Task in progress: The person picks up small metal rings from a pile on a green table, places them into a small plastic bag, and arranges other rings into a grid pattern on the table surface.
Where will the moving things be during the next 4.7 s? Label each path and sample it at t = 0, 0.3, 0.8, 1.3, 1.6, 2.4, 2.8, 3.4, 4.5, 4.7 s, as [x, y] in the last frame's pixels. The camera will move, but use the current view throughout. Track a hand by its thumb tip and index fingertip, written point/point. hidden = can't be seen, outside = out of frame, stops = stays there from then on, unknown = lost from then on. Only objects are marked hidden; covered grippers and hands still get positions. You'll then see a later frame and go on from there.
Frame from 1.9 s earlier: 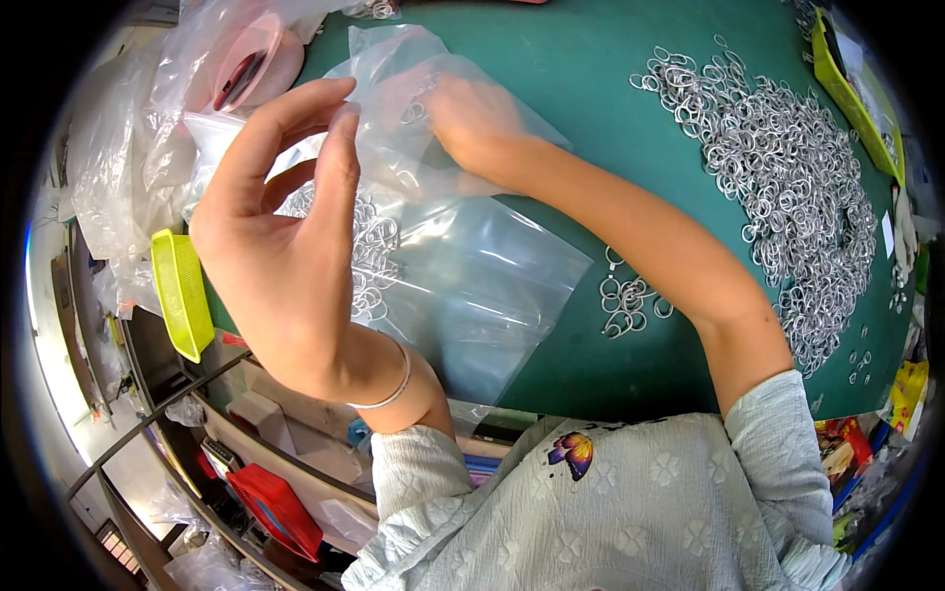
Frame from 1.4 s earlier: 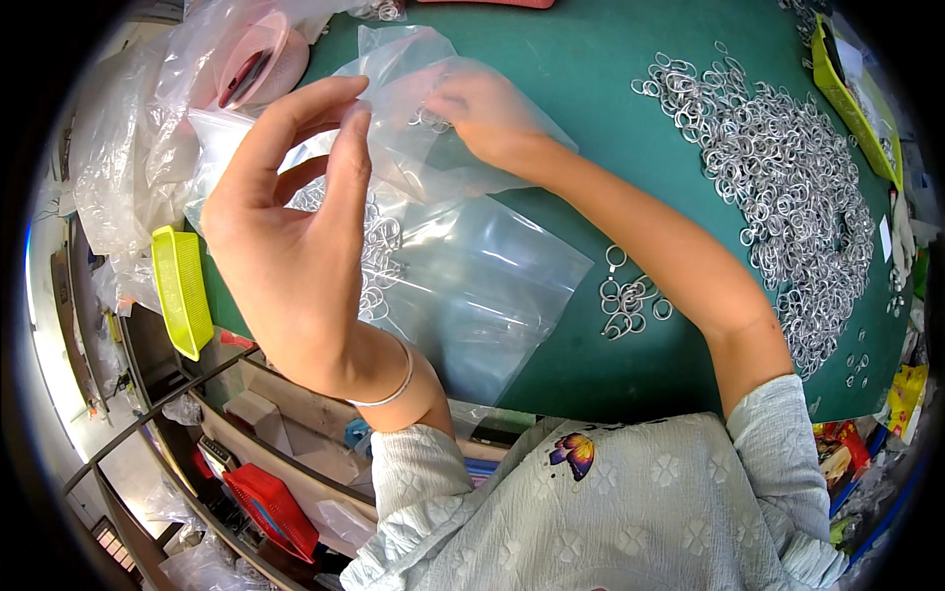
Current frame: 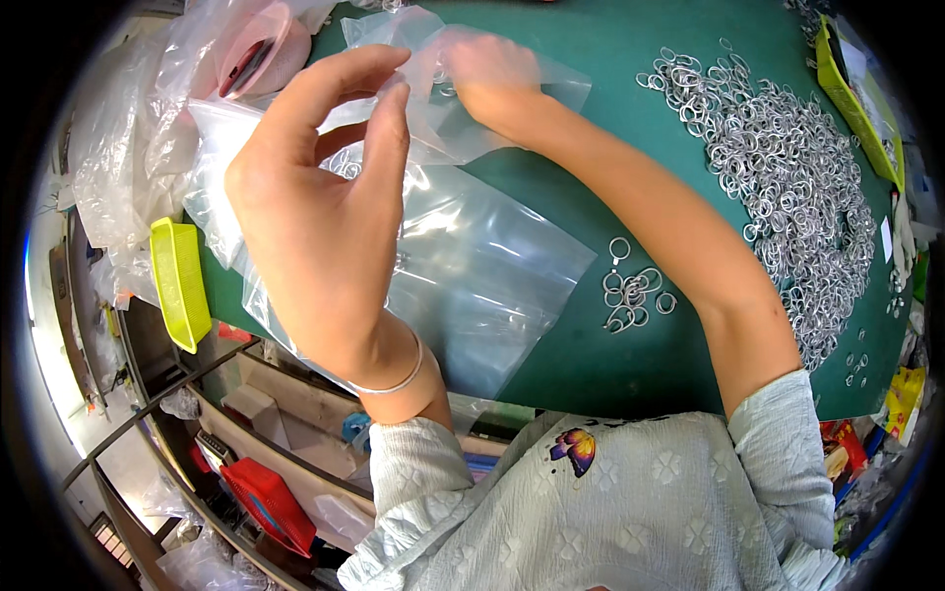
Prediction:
handful of metal rings: hidden hidden hidden [525, 102] [526, 111] hidden hidden [701, 432] [707, 431] [708, 429]
left hand: [399, 88]/[391, 59] [404, 84]/[405, 53] [379, 77]/[384, 51] [360, 81]/[368, 51] [363, 78]/[368, 51] [376, 97]/[380, 64] [628, 327]/[644, 274] [698, 400]/[714, 405] [729, 433]/[736, 418] [728, 429]/[736, 416]
right hand: [463, 74]/[457, 72] [455, 68]/[448, 68] [443, 70]/[448, 68] [479, 100]/[471, 105] [523, 89]/[498, 89] [760, 367]/[740, 383] [745, 391]/[731, 384] [729, 443]/[728, 434] [735, 437]/[741, 434] [735, 439]/[744, 432]

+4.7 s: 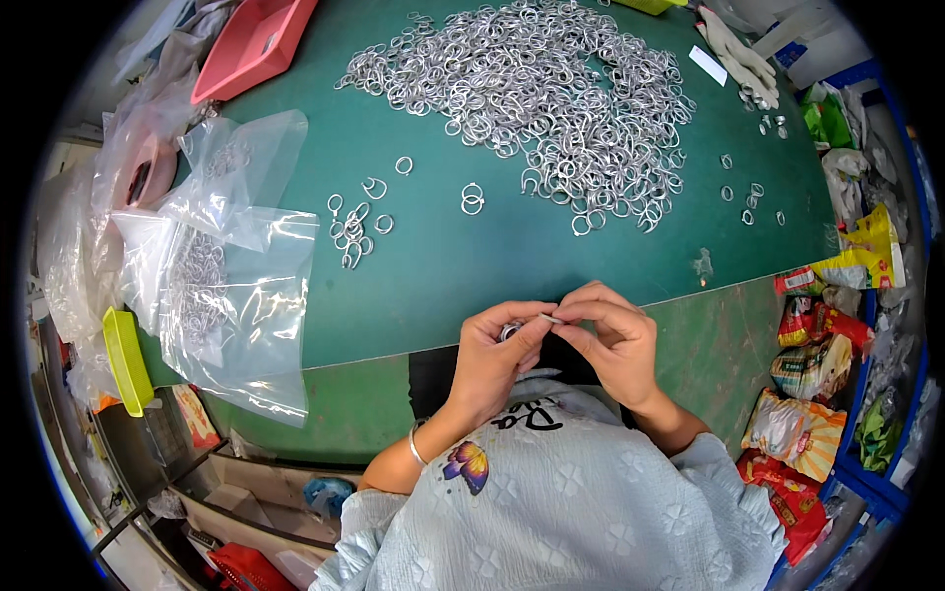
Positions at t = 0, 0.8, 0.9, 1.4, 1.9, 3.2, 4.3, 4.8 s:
handful of metal rings: [511, 331] [521, 348] [510, 335] [502, 317] [470, 312] [443, 269] [413, 261] [489, 231]
silver metal ring: [551, 318] [572, 284] [566, 297] [525, 251] [486, 210] hidden hidden hidden
left hand: [541, 322]/[551, 306] [528, 328]/[547, 315] [533, 328]/[548, 312] [519, 308]/[529, 297] [472, 311]/[489, 277] [425, 243]/[459, 225] [431, 301]/[408, 207] [484, 262]/[491, 188]
right hand: [559, 330]/[556, 313] [577, 297]/[580, 289] [582, 300]/[574, 297] [559, 288]/[550, 279] [491, 207]/[484, 195] [480, 177]/[469, 151] [565, 174]/[565, 130] [501, 185]/[466, 176]

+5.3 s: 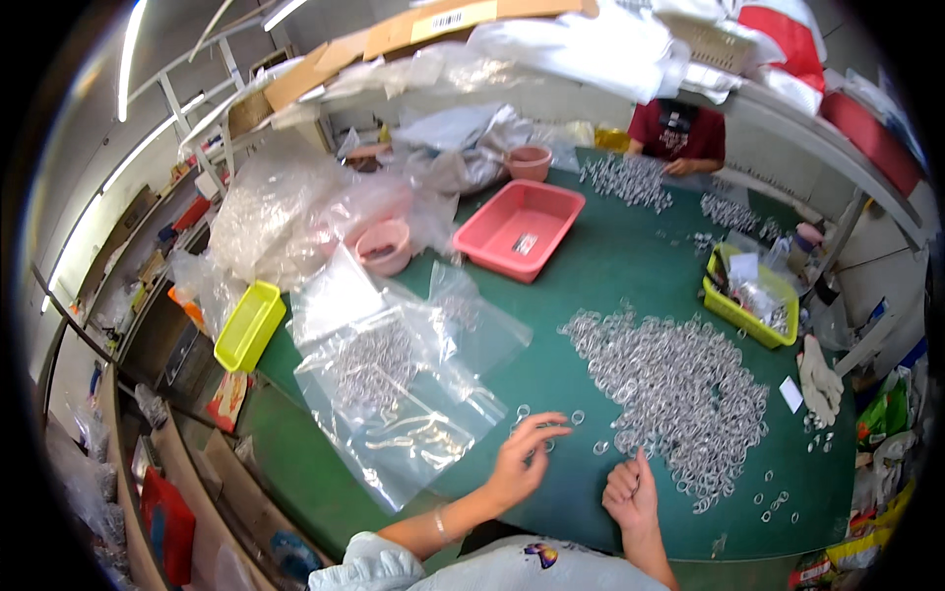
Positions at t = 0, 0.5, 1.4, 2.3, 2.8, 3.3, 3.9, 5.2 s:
long white plastic bag: hidden outside outside [693, 1] [695, 2] [700, 2] outside outside
left hand: [541, 446]/[566, 431] [655, 114]/[659, 77] outside outside outside outside outside outside
right hand: [642, 449]/[637, 470] [661, 458]/[651, 483] [713, 27]/[712, 16] [702, 23]/[690, 7] [704, 25]/[691, 8] [709, 30]/[689, 5] [707, 31]/[687, 1] [700, 31]/[685, 2]

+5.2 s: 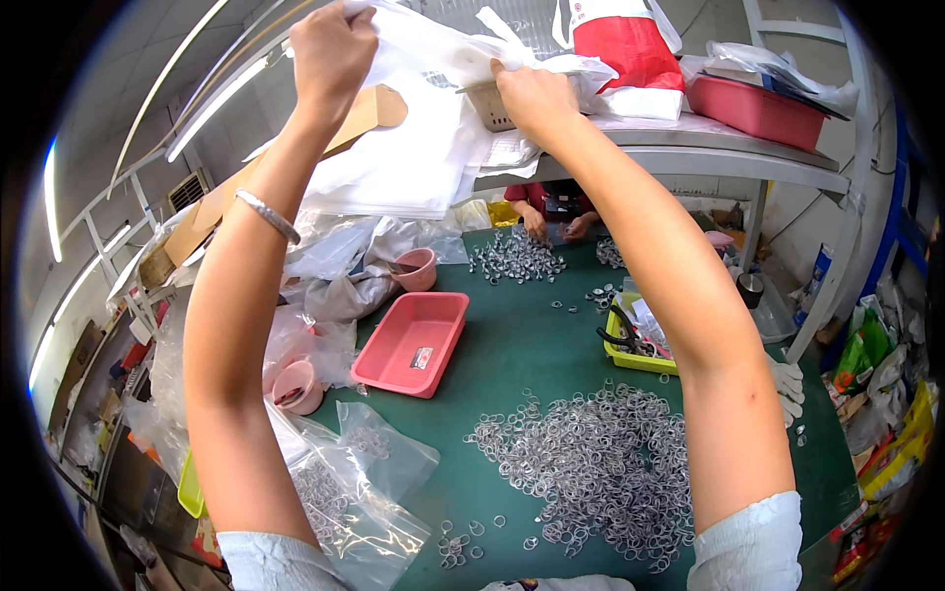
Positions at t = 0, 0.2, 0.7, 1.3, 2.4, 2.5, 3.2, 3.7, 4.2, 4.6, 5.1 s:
small clear zip bag: hidden hidden hidden hidden hidden hidden hidden [395, 107] [257, 133] outside [535, 583]
long white plastic bag: [428, 41] [412, 38] [320, 28] [254, 38] hidden hidden hidden hidden hidden hidden hidden
left hand: [366, 13]/[368, 19] [344, 13]/[346, 17] [234, 26]/[228, 29] [225, 64]/[224, 67] [440, 100]/[408, 107] [441, 95]/[411, 100] [396, 72]/[395, 91] [387, 74]/[384, 89] [198, 145]/[208, 139] [296, 553]/[300, 544] [487, 581]/[477, 556]
right hand: [516, 89]/[496, 61] [516, 90]/[495, 62] [515, 90]/[494, 60] [517, 91]/[496, 61] [518, 95]/[496, 60] [518, 96]/[496, 60] [412, 118]/[428, 100] [437, 126]/[438, 128] [428, 130]/[433, 121] [469, 507]/[449, 470] outside

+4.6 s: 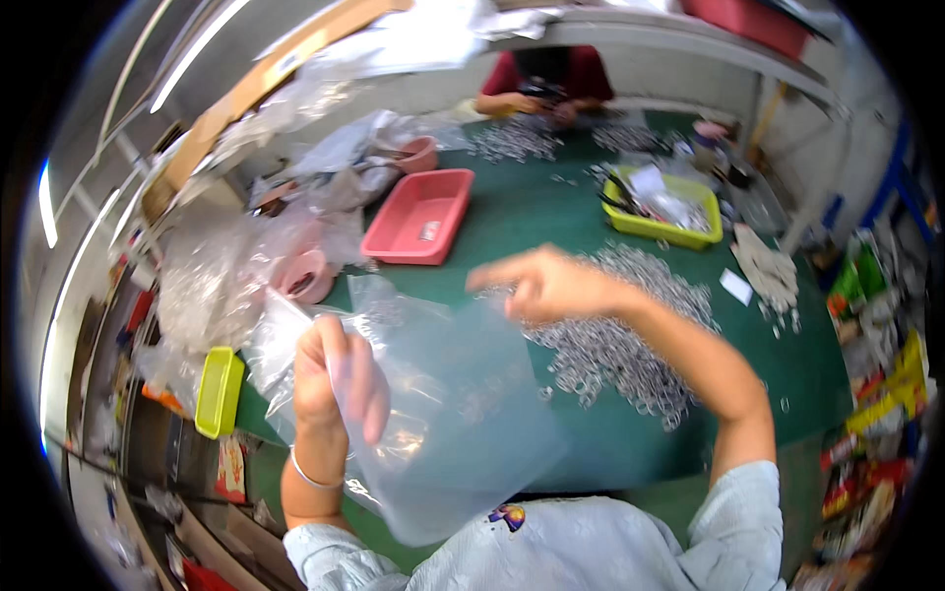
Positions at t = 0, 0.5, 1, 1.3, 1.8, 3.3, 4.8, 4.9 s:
handful of metal rings: hidden hidden [565, 467] [596, 463] hidden [581, 465] hidden [652, 385]
small clear zip bag: [443, 414] [557, 431] [545, 408] [557, 414] [578, 462] [551, 376] [675, 362] [714, 356]
left hand: [329, 355]/[332, 355] [511, 427]/[501, 396] [543, 475]/[544, 461] [543, 473]/[549, 463] [549, 472]/[539, 435] [537, 413]/[524, 420] [638, 394]/[646, 361] [636, 405]/[650, 373]
right hand: [498, 312]/[475, 286] [584, 442]/[575, 454] [548, 458]/[555, 460] [569, 448]/[572, 451] [615, 479]/[607, 486] [566, 426]/[556, 467] [687, 393]/[682, 384] [749, 354]/[749, 353]

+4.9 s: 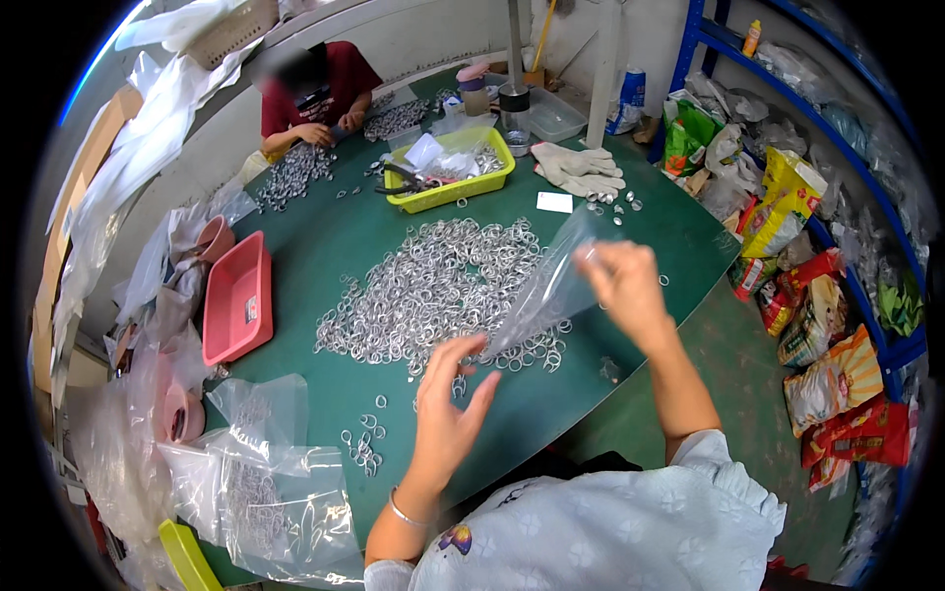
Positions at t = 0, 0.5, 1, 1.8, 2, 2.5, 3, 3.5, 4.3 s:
handful of metal rings: [502, 346] [595, 289] [674, 237] hidden hidden hidden hidden hidden hidden
small clear zip bag: [549, 284] [686, 226] [676, 246] stops
silver metal ring: [421, 400] [421, 400] [421, 400] [429, 437] [435, 444] [431, 445] [461, 501] hidden hidden
silver metal ring: hidden hidden hidden [415, 403] [415, 403] [415, 403] [415, 406] [431, 499] hidden
left hand: [491, 378]/[483, 341] [477, 420]/[469, 399] [466, 441]/[450, 418] [443, 468]/[439, 446] [444, 476]/[438, 458] [438, 451]/[424, 441] [460, 508]/[466, 480] [432, 508]/[468, 500] [469, 525]/[472, 506]
right hand: [584, 261]/[584, 261] [668, 230]/[675, 241] [485, 368]/[475, 328] [473, 391]/[457, 377] [465, 389]/[448, 358] [502, 422]/[481, 400] [440, 452]/[426, 413] [480, 520]/[456, 509] [359, 425]/[351, 419]

